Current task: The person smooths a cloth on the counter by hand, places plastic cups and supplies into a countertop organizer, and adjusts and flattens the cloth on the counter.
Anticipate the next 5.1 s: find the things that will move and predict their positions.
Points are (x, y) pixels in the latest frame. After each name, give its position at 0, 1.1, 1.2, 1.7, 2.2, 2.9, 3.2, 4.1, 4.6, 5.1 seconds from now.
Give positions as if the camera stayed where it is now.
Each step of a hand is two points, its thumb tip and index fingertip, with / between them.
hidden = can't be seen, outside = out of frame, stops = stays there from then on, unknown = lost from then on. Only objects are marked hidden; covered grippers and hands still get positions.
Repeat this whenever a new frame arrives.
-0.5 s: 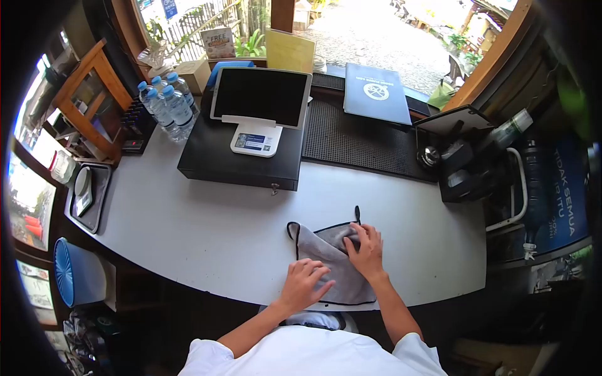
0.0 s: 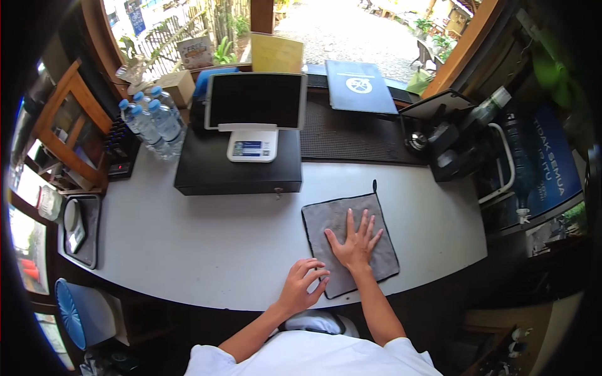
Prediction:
gray cloth with black trim: (351, 244) (336, 268) (319, 274) (329, 283) (200, 261) (239, 252) (242, 253) (243, 277) (229, 281) (187, 277)
left hand: (325, 281)/(327, 272) (285, 290)/(283, 286) (305, 288)/(300, 277) (347, 301)/(352, 277) (220, 253)/(201, 234) (153, 253)/(147, 243) (157, 251)/(150, 240) (159, 257)/(157, 252) (168, 271)/(163, 262) (149, 268)/(148, 265)
right hand: (329, 233)/(352, 209) (301, 276)/(304, 255) (307, 287)/(305, 269) (404, 264)/(396, 259) (322, 259)/(315, 256) (218, 241)/(233, 216) (219, 250)/(235, 222) (221, 282)/(231, 251) (214, 293)/(214, 263) (177, 287)/(175, 259)

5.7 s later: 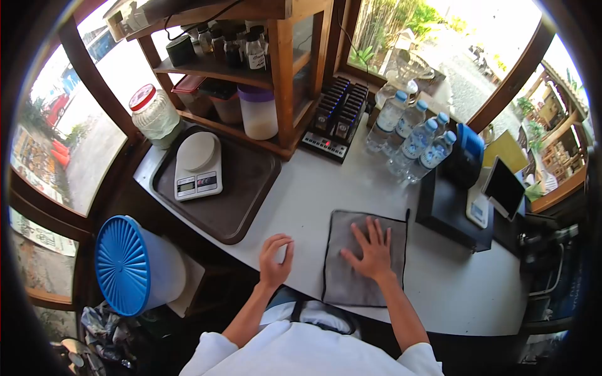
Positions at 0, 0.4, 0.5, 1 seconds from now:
gray cloth with black trim: (365, 258) (306, 257) (331, 253) (316, 254)
left hand: (291, 245)/(290, 242) (263, 243)/(262, 239) stops
right hand: (344, 252)/(356, 225) (289, 261)/(292, 230) (311, 248)/(318, 218) (301, 259)/(304, 230)

